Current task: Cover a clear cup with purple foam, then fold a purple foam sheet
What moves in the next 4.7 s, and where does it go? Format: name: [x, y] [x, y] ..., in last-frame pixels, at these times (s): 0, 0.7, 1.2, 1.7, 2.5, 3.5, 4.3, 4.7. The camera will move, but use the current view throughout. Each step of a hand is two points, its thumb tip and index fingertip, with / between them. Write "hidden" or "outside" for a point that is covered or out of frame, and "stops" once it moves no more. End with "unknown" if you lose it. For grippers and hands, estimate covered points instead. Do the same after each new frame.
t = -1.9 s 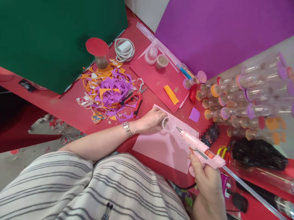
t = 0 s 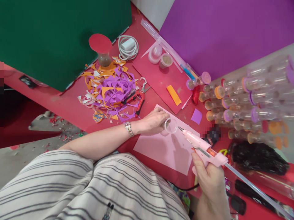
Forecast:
pink hot glue gun: [203, 148] [202, 151] [200, 152] [201, 149] hidden [201, 152] [202, 151] [201, 155]
right hand: [191, 154]/[192, 153] [190, 157]/[192, 160] [188, 159]/[190, 161] [189, 155]/[192, 158] unknown

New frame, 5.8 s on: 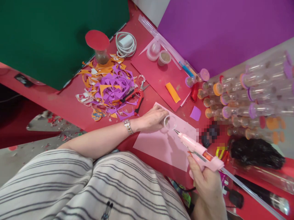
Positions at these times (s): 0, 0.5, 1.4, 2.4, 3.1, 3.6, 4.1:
pink hot glue gun: [198, 151] [195, 152] [197, 151] [195, 152] [198, 152] [193, 151] [192, 152]

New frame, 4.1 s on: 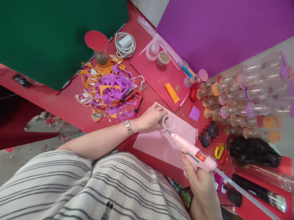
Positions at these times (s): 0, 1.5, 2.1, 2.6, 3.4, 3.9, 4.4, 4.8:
pink hot glue gun: [192, 152] [198, 135] [195, 132] [200, 135] [199, 143] [198, 140] [199, 138] [198, 135]
right hand: [182, 159]/[183, 159] [187, 142]/[186, 144] [187, 140]/[186, 142] [187, 142]/[190, 141] [190, 150]/[188, 151] [189, 147]/[188, 147] [190, 146]/[189, 147] [188, 145]/[189, 142]

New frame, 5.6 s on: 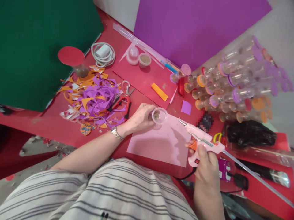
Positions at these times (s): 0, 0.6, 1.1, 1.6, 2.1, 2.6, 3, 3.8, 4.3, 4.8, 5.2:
pink hot glue gun: [201, 138] [187, 144] stops
clear plastic hourglass-shaped cup: [159, 117] [165, 135] [165, 135] [164, 136] [162, 137] stops
small purple foam square: [186, 108] [186, 108] [186, 108] [186, 108] [185, 106] [209, 108] [189, 132] [181, 133] [177, 143] [166, 141] [168, 138]
left hand: [155, 120]/[156, 118] [159, 136]/[162, 132] [157, 136]/[162, 132] [154, 136]/[162, 131] [147, 125]/[158, 122] [152, 113]/[155, 110] [166, 126]/[165, 114] [175, 126]/[170, 125] [175, 136]/[175, 133] [166, 129]/[165, 130] [169, 127]/[166, 127]
right hand: [197, 144]/[190, 146] [185, 150]/[185, 154] [187, 153]/[185, 149] [194, 140]/[190, 134] [184, 110]/[184, 100] [209, 114]/[208, 112] [195, 138]/[193, 142] [191, 138]/[192, 135] [185, 148]/[186, 148] [171, 151]/[173, 152] [171, 147]/[173, 149]

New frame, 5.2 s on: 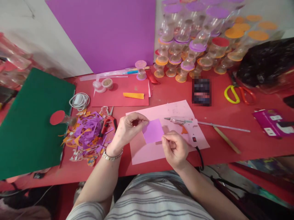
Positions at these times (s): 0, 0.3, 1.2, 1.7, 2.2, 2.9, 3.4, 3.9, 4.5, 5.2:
left hand: [147, 122]/[147, 123] [150, 129]/[148, 127] [149, 125]/[148, 122] [147, 123]/[147, 120] [148, 123]/[147, 119] [142, 129]/[150, 125] [144, 134]/[146, 132] unknown
right hand: [163, 138]/[162, 139] [170, 142]/[171, 138] [166, 139]/[166, 139] [162, 139]/[167, 138] [161, 138]/[165, 137] [154, 154]/[154, 132] [142, 146]/[143, 123] [143, 145]/[144, 123] [216, 95]/[211, 92] [213, 94]/[207, 91]

